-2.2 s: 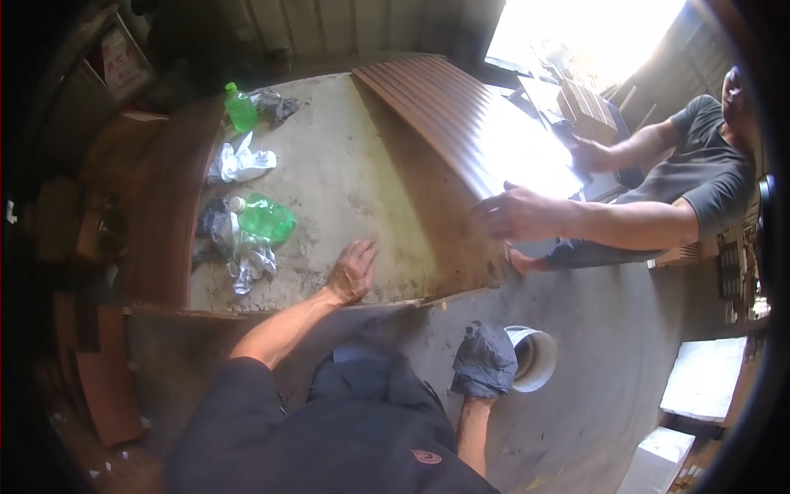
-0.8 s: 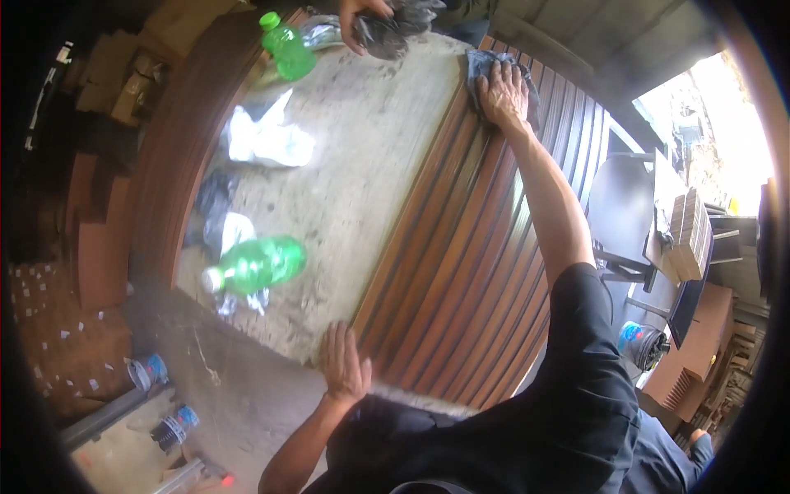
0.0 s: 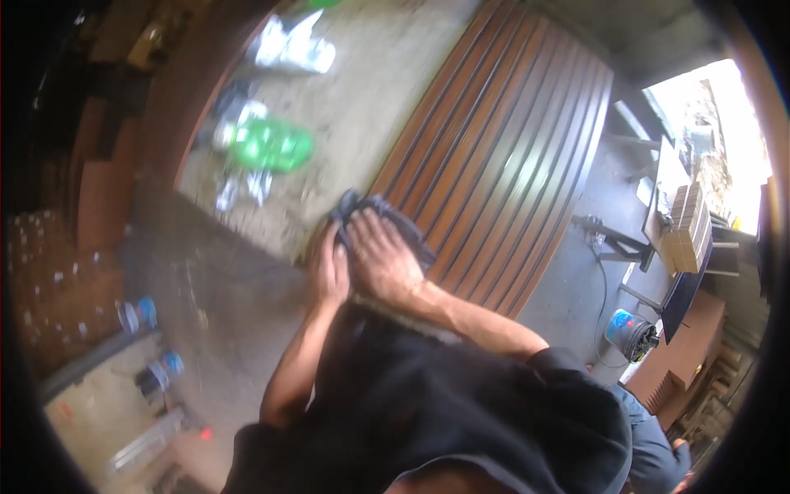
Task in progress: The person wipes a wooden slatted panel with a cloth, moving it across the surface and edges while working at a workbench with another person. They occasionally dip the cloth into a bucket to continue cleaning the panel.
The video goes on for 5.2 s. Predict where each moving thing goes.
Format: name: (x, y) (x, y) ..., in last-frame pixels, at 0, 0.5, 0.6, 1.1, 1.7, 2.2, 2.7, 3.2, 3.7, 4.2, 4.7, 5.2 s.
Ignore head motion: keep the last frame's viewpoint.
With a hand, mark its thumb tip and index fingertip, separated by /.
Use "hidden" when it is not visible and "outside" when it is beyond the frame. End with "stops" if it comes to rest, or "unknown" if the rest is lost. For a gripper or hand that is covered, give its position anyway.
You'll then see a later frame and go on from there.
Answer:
dark grey cloth: (380, 235) (397, 236) (396, 275) (421, 260) (433, 255) (430, 256) (432, 247) (451, 242) (442, 267) (488, 296) (456, 281) (415, 174)
left hand: (341, 248)/(332, 223) (344, 244)/(341, 222) (347, 243)/(345, 221) (347, 241)/(346, 220) (348, 242)/(350, 223) (349, 238)/(352, 218) (371, 233)/(366, 204) (374, 236)/(368, 207) (373, 233)/(369, 204) (369, 233)/(364, 203) (367, 233)/(360, 203) (338, 227)/(329, 198)
right hand: (361, 261)/(353, 226) (381, 272)/(376, 240) (381, 300)/(371, 271) (409, 282)/(412, 249) (412, 268)/(433, 238) (404, 268)/(430, 239) (414, 243)/(446, 218) (437, 235)/(470, 216) (419, 275)/(449, 252) (469, 300)/(498, 282) (437, 294)/(461, 268) (400, 191)/(408, 159)

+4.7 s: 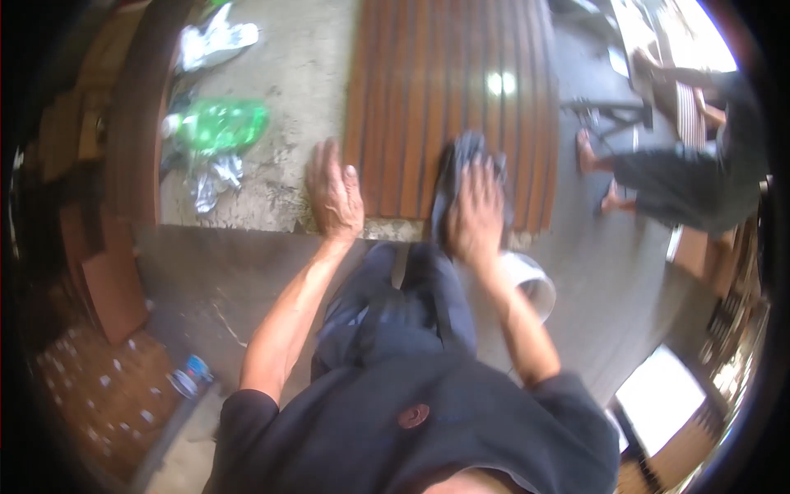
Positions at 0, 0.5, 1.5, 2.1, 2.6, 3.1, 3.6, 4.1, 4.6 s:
dark grey cloth: (470, 183) (379, 89) (401, 112) (393, 167) (502, 234) (428, 185) (408, 20) (398, 58) outside
left hand: (353, 165)/(335, 139) (319, 169)/(300, 147) (311, 168)/(306, 143) (350, 154)/(343, 129) (354, 159)/(346, 131) (354, 155)/(348, 126) (354, 163)/(348, 134) stops
right hand: (456, 205)/(468, 166) (371, 113)/(366, 78) (401, 125)/(390, 90) (380, 185)/(382, 150) (498, 233)/(517, 208) (416, 200)/(424, 163) (389, 24)/outside (384, 65)/(393, 33) outside

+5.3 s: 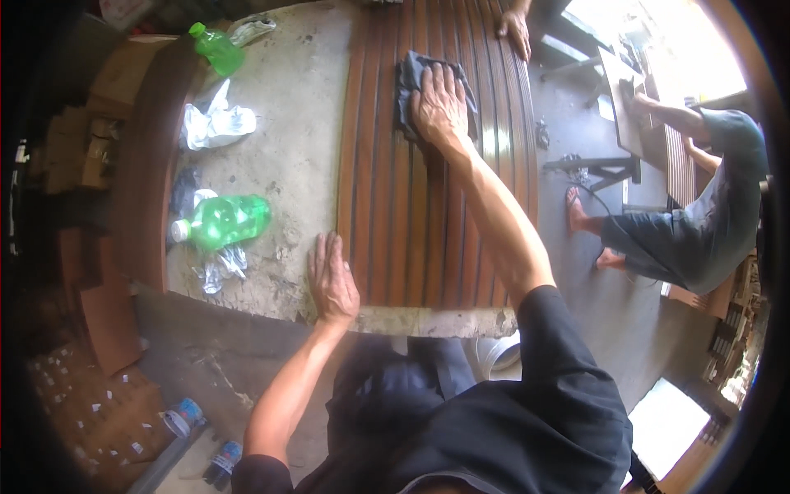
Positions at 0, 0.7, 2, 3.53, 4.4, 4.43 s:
dark grey cloth: (434, 95) (463, 89) (468, 113) (497, 119) (469, 153) (476, 138)
right hand: (416, 84)/(431, 56) (448, 92)/(460, 68) (458, 104)/(465, 79) (485, 130)/(498, 106) (460, 168)/(473, 137) (464, 149)/(477, 120)

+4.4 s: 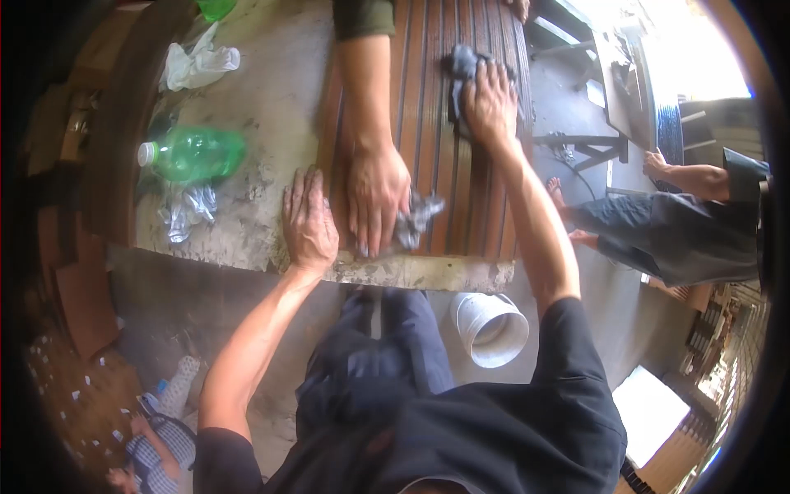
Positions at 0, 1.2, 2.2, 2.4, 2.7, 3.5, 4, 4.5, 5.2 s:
dark grey cloth: (479, 86) (491, 75) (330, 202) (351, 219) (360, 50) (396, 226) (383, 102) (418, 190) (447, 241)
left hand: (323, 199)/(317, 170) (316, 196)/(312, 167) (273, 208)/(261, 177) (283, 201)/(274, 172) (318, 196)/(300, 170) (330, 182)/(320, 159) (337, 174)/(325, 151) (348, 180)/(336, 159) (324, 187)/(315, 164)
right hand: (466, 94)/(482, 70) (498, 82)/(500, 59) (321, 219)/(320, 177) (334, 237)/(328, 194) (342, 55)/(349, 24) (400, 235)/(400, 196) (374, 97)/(387, 69) (407, 173)/(412, 140) (430, 240)/(448, 205)

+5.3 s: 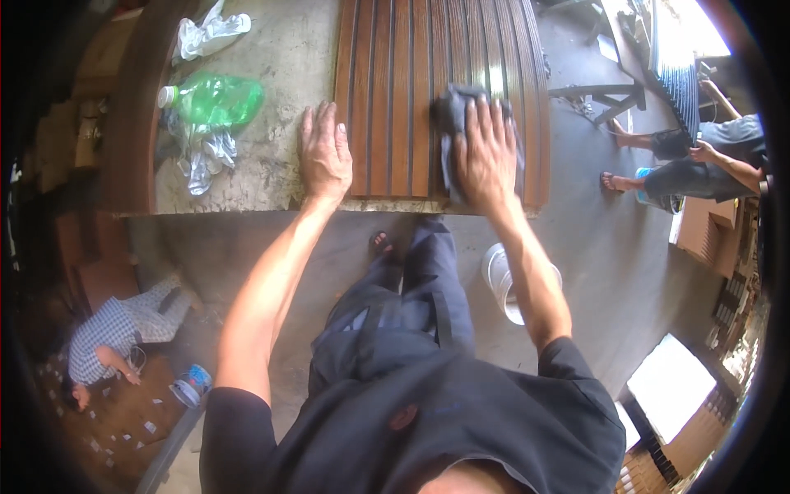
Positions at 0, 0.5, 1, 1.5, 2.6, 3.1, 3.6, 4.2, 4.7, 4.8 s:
dark grey cloth: (476, 138) (485, 168) (519, 57) (522, 193) (494, 139) (496, 57) (501, 90) (512, 173) (512, 38) (504, 61)
right hand: (459, 134)/(473, 99) (471, 169)/(489, 134) (508, 46)/(522, 29) (507, 193)/(526, 159) (487, 147)/(492, 112) (485, 53)/(493, 29) (493, 87)/(502, 59) (501, 174)/(513, 139) (501, 30)/(508, 12) (494, 56)/(501, 33)

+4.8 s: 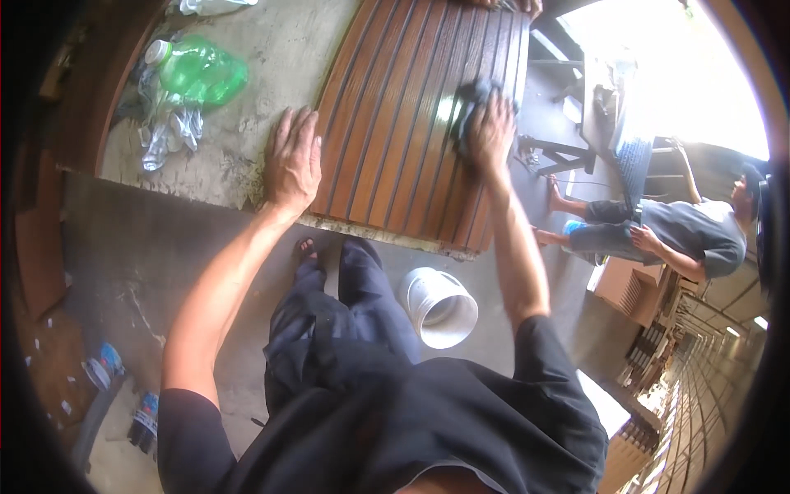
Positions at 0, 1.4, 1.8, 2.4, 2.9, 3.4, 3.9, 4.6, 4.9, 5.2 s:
dark grey cloth: (483, 116) (411, 32) (355, 207) outside (387, 88) (376, 127) (339, 189) (452, 206) (392, 191) (425, 157)
wooden slatted panel: (422, 114) (425, 120) (421, 104) (392, 147) (433, 151) (429, 145) (434, 91) (401, 104) stops
left hand: (316, 136)/(314, 110) (320, 133)/(314, 109) (291, 128)/(296, 106) (296, 129)/(301, 107) (344, 70)/(345, 62) (388, 53)/(380, 35) (368, 68)/(365, 41) (346, 65)/(350, 43) stops
right hand: (476, 110)/(490, 90) (392, 24)/(409, 4) (337, 213)/(339, 170) outside (375, 102)/(387, 75) (357, 119)/(373, 86) (318, 206)/(328, 177) (450, 216)/(458, 199) (379, 188)/(402, 170) (425, 144)/(445, 130)

